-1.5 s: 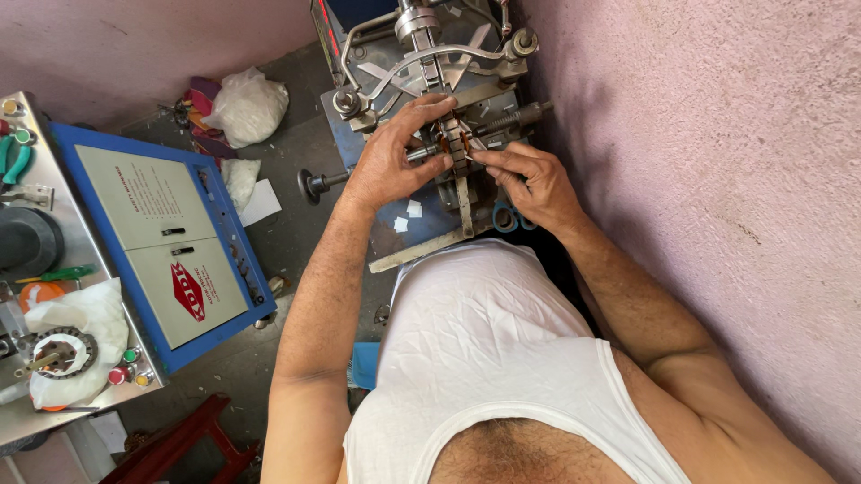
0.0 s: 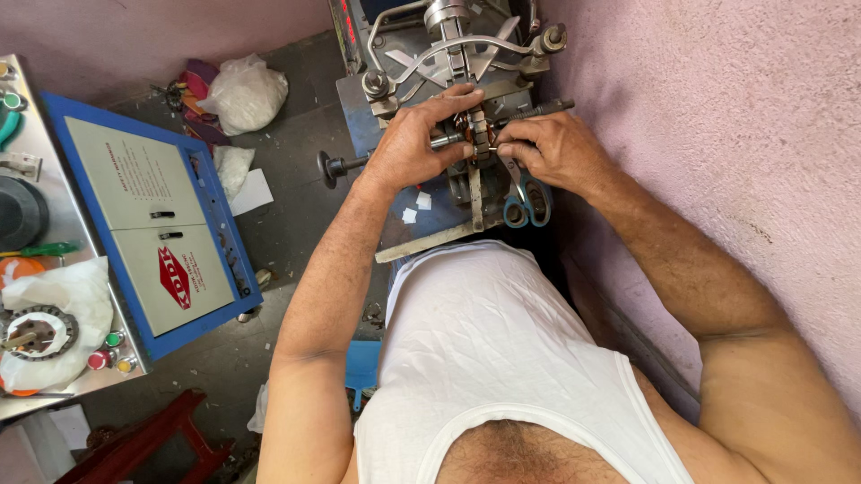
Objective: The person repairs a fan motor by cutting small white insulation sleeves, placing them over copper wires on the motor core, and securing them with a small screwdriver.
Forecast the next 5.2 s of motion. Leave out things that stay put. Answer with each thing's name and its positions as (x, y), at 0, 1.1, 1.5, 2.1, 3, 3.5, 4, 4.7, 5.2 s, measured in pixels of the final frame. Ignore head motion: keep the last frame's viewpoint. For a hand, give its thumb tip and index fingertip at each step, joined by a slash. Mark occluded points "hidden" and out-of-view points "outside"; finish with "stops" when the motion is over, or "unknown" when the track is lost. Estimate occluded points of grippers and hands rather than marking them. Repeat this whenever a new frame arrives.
small green-handled screwdriver: (495, 148) (495, 145) (501, 146) (508, 138) (536, 218) (512, 208) (498, 192) (519, 200) (497, 191)
motor core with copper windings: (478, 134) (478, 133) (480, 133) (478, 131) (475, 143) (475, 149) stops
left hand: (470, 155)/(482, 93) (471, 148)/(483, 97) (470, 146)/(484, 95) (466, 146)/(484, 96) (458, 161)/(497, 122) (458, 160)/(489, 144) (459, 163)/(493, 144) (452, 161)/(485, 147) (451, 161)/(482, 145)
right hand: (500, 153)/(503, 144) (502, 151)/(508, 136) (509, 149)/(516, 141) (494, 137)/(492, 126) (532, 202)/(515, 193) (487, 196)/(497, 185) (480, 174)/(491, 173) (502, 177)/(511, 181) (482, 175)/(494, 170)

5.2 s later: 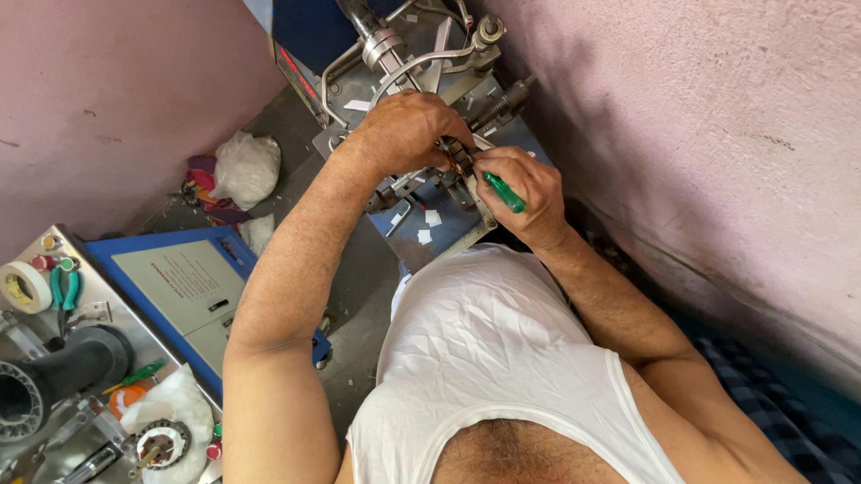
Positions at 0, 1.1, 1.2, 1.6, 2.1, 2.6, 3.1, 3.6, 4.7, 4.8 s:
small green-handled screwdriver: (496, 186) (548, 146) (542, 143) (515, 138) (520, 109) (549, 107) (531, 111) (546, 144) (410, 259) (410, 259)
blue-handled scissors: (486, 147) (486, 147) (486, 147) (486, 147) (486, 147) (486, 147) (486, 147) (486, 147) (537, 154) (542, 153)
motor core with copper windings: (457, 153) (461, 148) (460, 148) (459, 145) (463, 142) (464, 139) (464, 142) (462, 149) (466, 134) (466, 134)
left hand: (443, 171)/(467, 144) (461, 165)/(450, 103) (455, 164)/(446, 107) (457, 158)/(447, 102) (461, 156)/(451, 102) (467, 150)/(451, 101) (466, 151)/(453, 103) (457, 154)/(443, 100) (416, 238)/(411, 236) (413, 238)/(409, 234)
right hand: (476, 175)/(485, 167) (512, 149)/(527, 130) (503, 148)/(520, 125) (479, 148)/(498, 127) (482, 132)/(503, 103) (494, 125)/(524, 104) (480, 130)/(504, 108) (500, 156)/(518, 131) (530, 189)/(536, 171) (537, 191)/(546, 169)

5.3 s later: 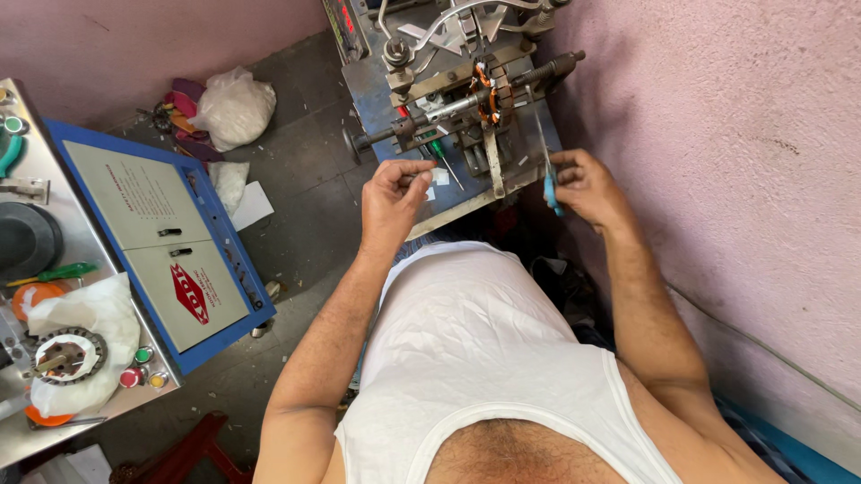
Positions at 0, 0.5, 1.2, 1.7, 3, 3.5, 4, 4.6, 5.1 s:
blue-handled scissors: (548, 168) (488, 208) (476, 208) (551, 165) (540, 157) stops
small white insulation piece: (428, 173) (447, 141) (426, 139) (431, 132) (517, 127) (519, 123) (499, 100) stops
left hand: (430, 176)/(430, 167) (443, 146)/(440, 130) (423, 143)/(420, 128) (425, 140)/(422, 125) (514, 133)/(510, 116) (519, 127)/(517, 115) (482, 100)/(480, 48) (486, 117)/(487, 61) (488, 116)/(488, 62)
right hand: (544, 194)/(548, 157) (487, 261)/(486, 189) (478, 257)/(474, 185) (527, 204)/(549, 143) (527, 132)/(526, 110) (528, 128)/(528, 108) (508, 103)/(507, 89) (501, 109)/(500, 96) (502, 112)/(502, 97)

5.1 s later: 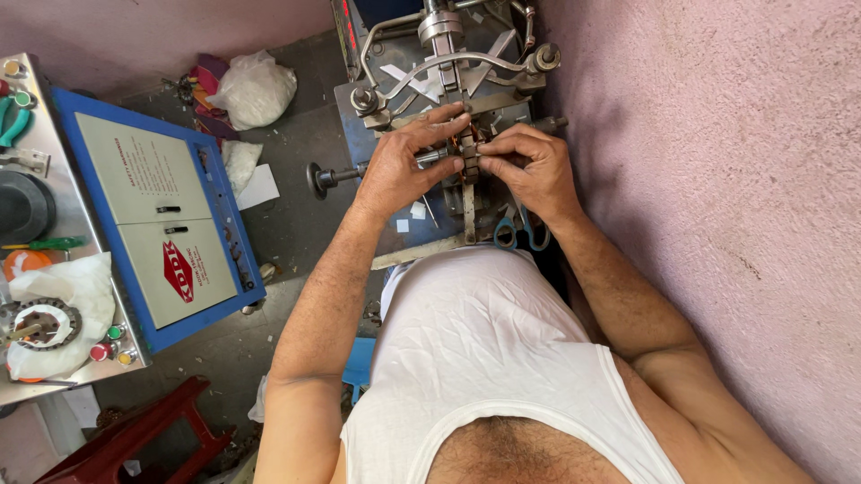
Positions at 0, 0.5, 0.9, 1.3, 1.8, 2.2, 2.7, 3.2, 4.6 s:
small green-handled screwdriver: (429, 210) (429, 210) (429, 210) (429, 210) (429, 210) (429, 210) (429, 210) (429, 210) (478, 168)
left hand: (464, 167)/(468, 116) (463, 167)/(466, 116) (461, 169)/(467, 116) (461, 164)/(466, 117) (457, 166)/(467, 119) (443, 166)/(453, 108) (440, 174)/(449, 112) (446, 185)/(460, 112) (451, 173)/(456, 107)
right hand: (481, 163)/(481, 149) (481, 160)/(479, 150) (479, 161)/(479, 151) (483, 151)/(481, 147) (479, 155)/(481, 148) (481, 205)/(482, 201) (434, 232)/(454, 226) (446, 223)/(447, 224) (484, 175)/(483, 164)

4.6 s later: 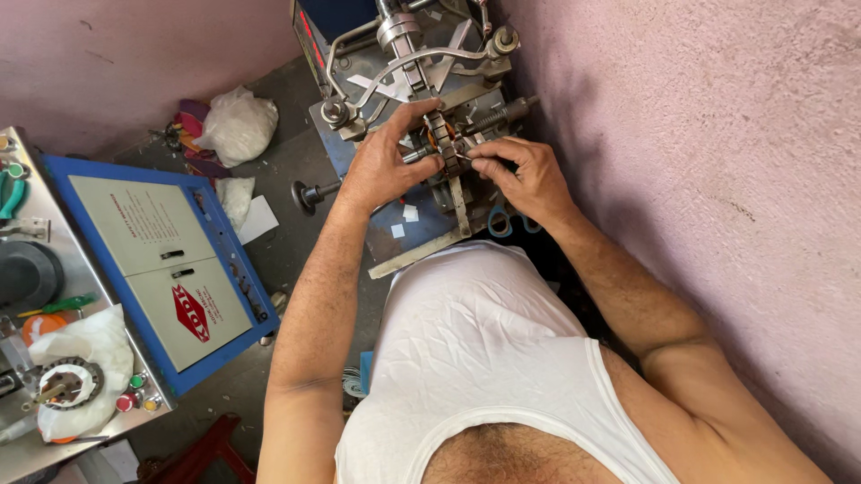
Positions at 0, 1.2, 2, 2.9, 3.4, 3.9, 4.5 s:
small green-handled screwdriver: (467, 157) (465, 150) (485, 144) (523, 172) (516, 95) (479, 102) (499, 64)
left hand: (441, 166)/(436, 101) (439, 179)/(430, 105) (438, 174)/(428, 98) (465, 178)/(444, 144) (467, 183)/(439, 151) (468, 178)/(442, 149) (466, 173)/(434, 155)
right hand: (475, 163)/(472, 152) (464, 160)/(473, 148) (472, 152)/(477, 141) (531, 177)/(518, 136) (488, 119)/(489, 103) (462, 128)/(467, 107) (472, 96)/(478, 62)

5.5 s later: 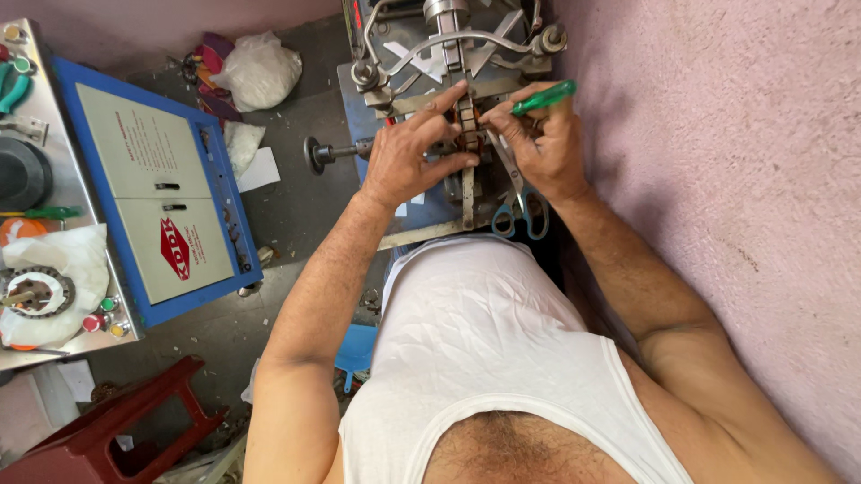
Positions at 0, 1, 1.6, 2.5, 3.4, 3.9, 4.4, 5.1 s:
small green-handled screwdriver: (530, 102) (407, 194) (407, 194) (407, 194) (407, 194) (407, 194) hidden hidden
blue-handled scissors: (517, 190) (517, 190) (529, 187) (436, 227) (520, 242) (499, 181) (512, 194) (512, 194)
small white insulation piece: (401, 210) (390, 214) (411, 202) (407, 152) (380, 160) (453, 162) (495, 161) (511, 156)
left hand: (476, 163)/(445, 140) (390, 214)/(373, 205) (400, 204)/(401, 190) (398, 159)/(398, 139) (377, 164)/(381, 142) (443, 165)/(446, 150) (483, 161)/(485, 147) (505, 167)/(504, 153)
right hand: (499, 112)/(517, 97) (450, 197)/(457, 190) (523, 223)/(536, 192) (426, 273)/(438, 189) (505, 292)/(523, 217) (501, 215)/(502, 152) (501, 181)/(503, 144) (511, 166)/(516, 149)

